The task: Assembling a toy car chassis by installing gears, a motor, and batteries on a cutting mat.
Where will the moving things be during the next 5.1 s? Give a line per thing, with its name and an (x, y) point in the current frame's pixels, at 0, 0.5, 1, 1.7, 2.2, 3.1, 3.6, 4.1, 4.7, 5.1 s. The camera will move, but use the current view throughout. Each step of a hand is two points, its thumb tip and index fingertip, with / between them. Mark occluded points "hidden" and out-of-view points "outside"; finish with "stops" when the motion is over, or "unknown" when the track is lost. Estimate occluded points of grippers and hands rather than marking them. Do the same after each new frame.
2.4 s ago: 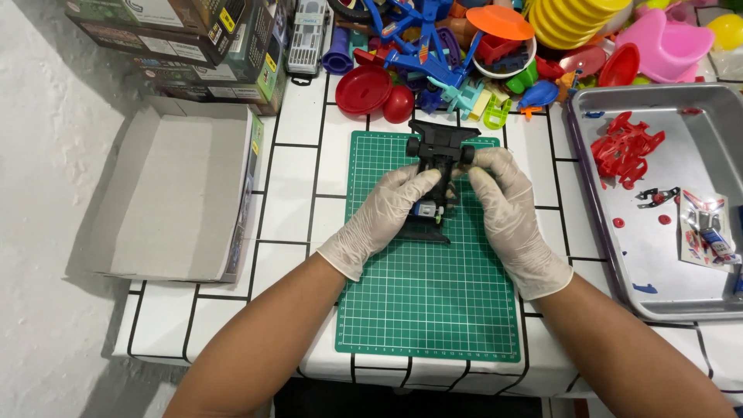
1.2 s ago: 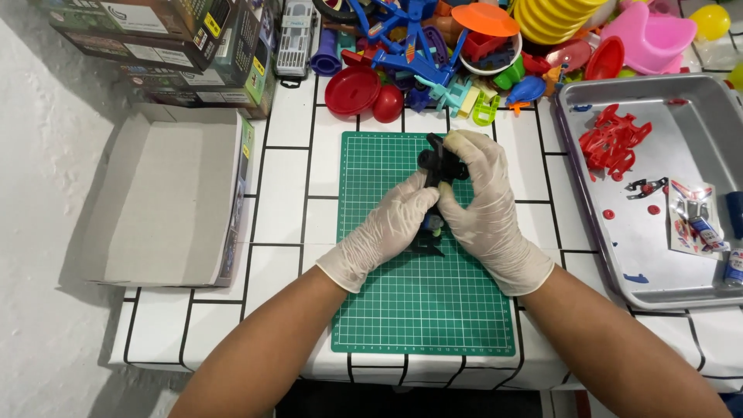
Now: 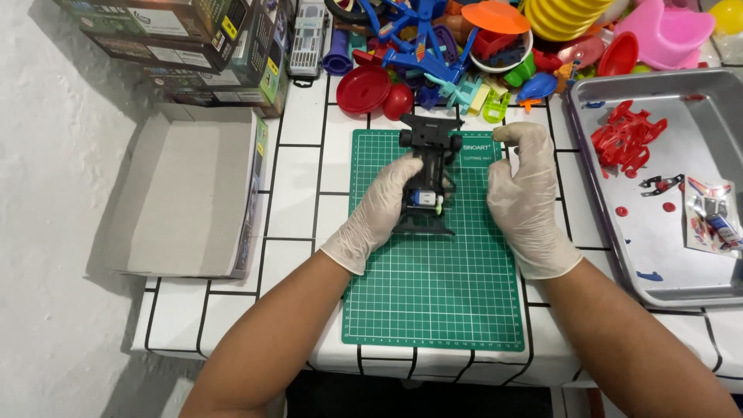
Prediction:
black toy car chassis with motor: (427, 174) (410, 160) (404, 155) (405, 156) (402, 154) (410, 158) (413, 158) stops
small black wheel: hidden (449, 159) (444, 180) (443, 182) (441, 181) (445, 189) (447, 191) (447, 193) (450, 185) (452, 189)
left hand: (436, 171)/(450, 157) (416, 151)/(433, 139) (403, 142)/(416, 134) (391, 138)/(417, 136) (394, 136)/(417, 136) (411, 141)/(432, 148) (417, 142)/(442, 147) (415, 145)/(444, 153) (405, 136)/(435, 136) (416, 137)/(444, 147)
right hand: (508, 166)/(495, 136) (447, 172)/(445, 148) (440, 191)/(444, 163) (437, 194)/(445, 168) (443, 185)/(439, 164) (450, 191)/(444, 178) (448, 192)/(445, 182) (448, 195)/(445, 186) (456, 174)/(429, 181) (459, 175)/(438, 183)

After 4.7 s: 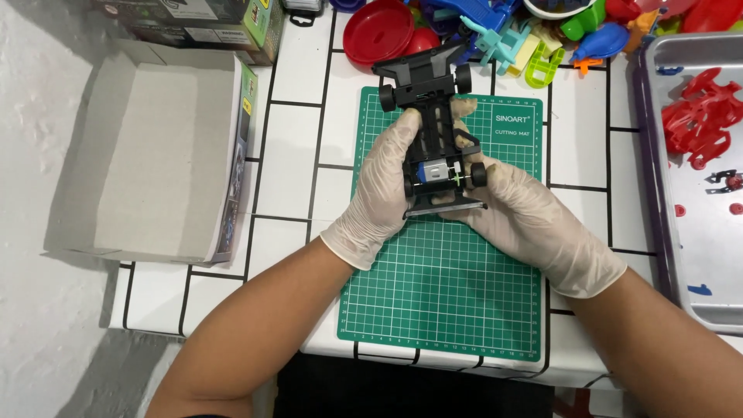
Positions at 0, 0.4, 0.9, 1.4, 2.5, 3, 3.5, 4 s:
small black wheel: (478, 175) (481, 181) (481, 185) (477, 160) (476, 158) (475, 160) stops
left hand: (427, 109)/(467, 111) (443, 112)/(478, 126) (454, 114)/(482, 123) (435, 102)/(468, 106) (455, 108)/(463, 118) (458, 108)/(462, 125) (456, 109)/(459, 128) (459, 105)/(461, 134)
right hand: (489, 162)/(452, 167) (493, 165)/(463, 172) (476, 167)/(459, 176) (495, 150)/(464, 154) (455, 181)/(470, 145) (455, 183)/(465, 160) (451, 181)/(476, 140) (450, 187)/(467, 159)

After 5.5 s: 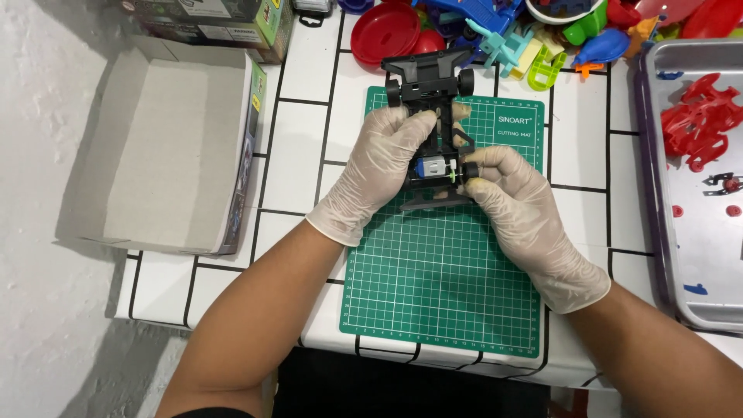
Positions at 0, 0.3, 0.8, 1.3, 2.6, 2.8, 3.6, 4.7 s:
left hand: (463, 108)/(461, 134) (457, 111)/(456, 137) (448, 118)/(456, 125) (449, 115)/(456, 128) (452, 115)/(456, 132) (452, 116)/(456, 133) (438, 106)/(468, 104) (436, 106)/(454, 103)
right hand: (463, 180)/(457, 157) (477, 170)/(475, 145) (492, 161)/(472, 140) (491, 161)/(468, 174) (490, 160)/(468, 160) (485, 162)/(471, 152) (477, 165)/(471, 167) (468, 160)/(462, 148)

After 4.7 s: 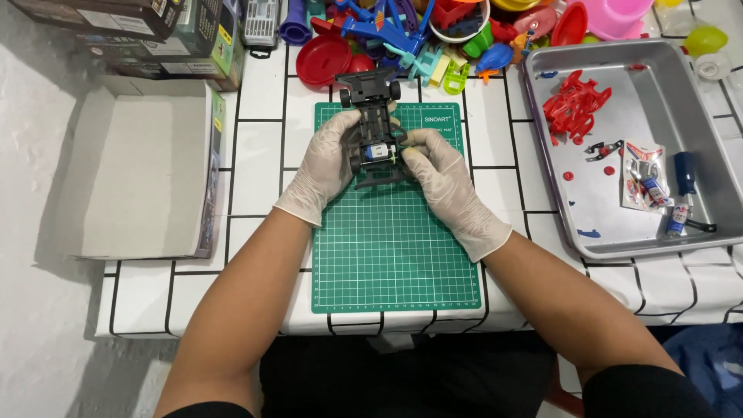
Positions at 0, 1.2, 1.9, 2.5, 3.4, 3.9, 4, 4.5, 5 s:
black forked plastic clip: (609, 149) (608, 150) (653, 128) (425, 101) (401, 123) stops
left hand: (366, 109)/(381, 106) (353, 107)/(378, 107) (353, 105)/(377, 101) (347, 100)/(373, 106) (363, 105)/(380, 108) (371, 111)/(386, 112) stops
right hand: (400, 150)/(395, 142) (622, 142)/(625, 164) (666, 109)/(655, 123) (427, 101)/(420, 89) (402, 131)/(410, 102) (398, 133)/(405, 115) stops

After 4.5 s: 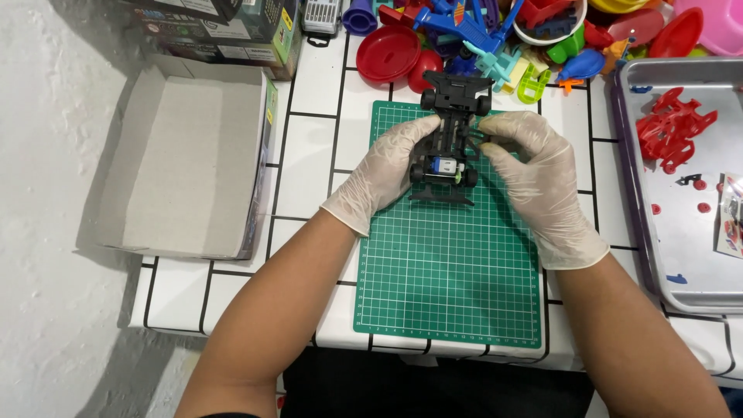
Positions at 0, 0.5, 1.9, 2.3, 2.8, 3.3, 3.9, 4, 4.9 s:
black toy car chassis with motor: (448, 137) (450, 139) (455, 143) stops
black forked plastic clip: (478, 136) (480, 133) (467, 141) (467, 138) hidden hidden hidden hidden (463, 138)
left hand: (441, 122)/(453, 124) (444, 117)/(457, 118) (462, 126)/(471, 125) (465, 125)/(467, 120) (463, 130)/(471, 123) (464, 131)/(475, 121) (465, 129)/(475, 123) (463, 129)/(470, 124) (447, 125)/(466, 118)
right hand: (480, 145)/(482, 125) (481, 143)/(487, 126) (473, 147)/(475, 129) (449, 151)/(462, 124) (454, 143)/(464, 128) (456, 143)/(465, 132) (452, 142)/(461, 130) (450, 144)/(466, 120) (475, 145)/(474, 129)

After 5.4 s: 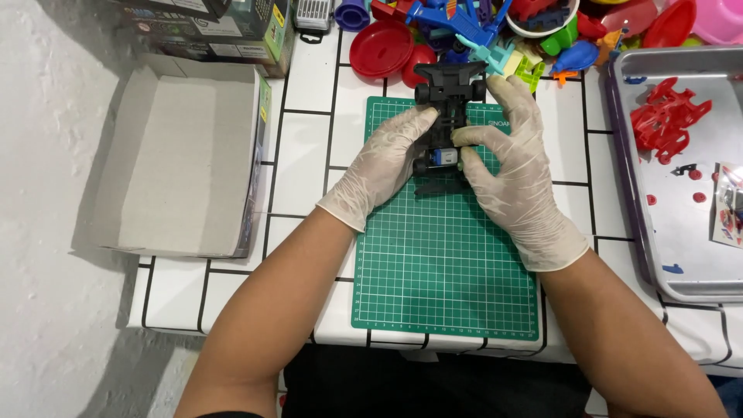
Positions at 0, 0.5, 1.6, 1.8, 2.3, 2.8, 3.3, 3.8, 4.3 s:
black toy car chassis with motor: (446, 129) (444, 130) (444, 129) (444, 129) (448, 135) (456, 144) (456, 150) (452, 169) (454, 176)
small black wheel: hidden hidden hidden hidden (469, 173) (472, 184) (470, 194) (461, 212) (464, 220)
left hand: (432, 113)/(450, 106) (432, 114)/(454, 106) (430, 113)/(449, 103) (430, 113)/(449, 102) (438, 119)/(460, 114) (445, 130)/(465, 120) (467, 132)/(469, 126) (464, 152)/(470, 153) (458, 160)/(468, 156)
right hand: (468, 150)/(456, 140) (460, 157)/(448, 146) (459, 155)/(463, 120) (461, 153)/(462, 122) (472, 141)/(483, 99) (487, 130)/(493, 105) (477, 135)/(495, 94) (468, 150)/(478, 119) (472, 160)/(472, 122)

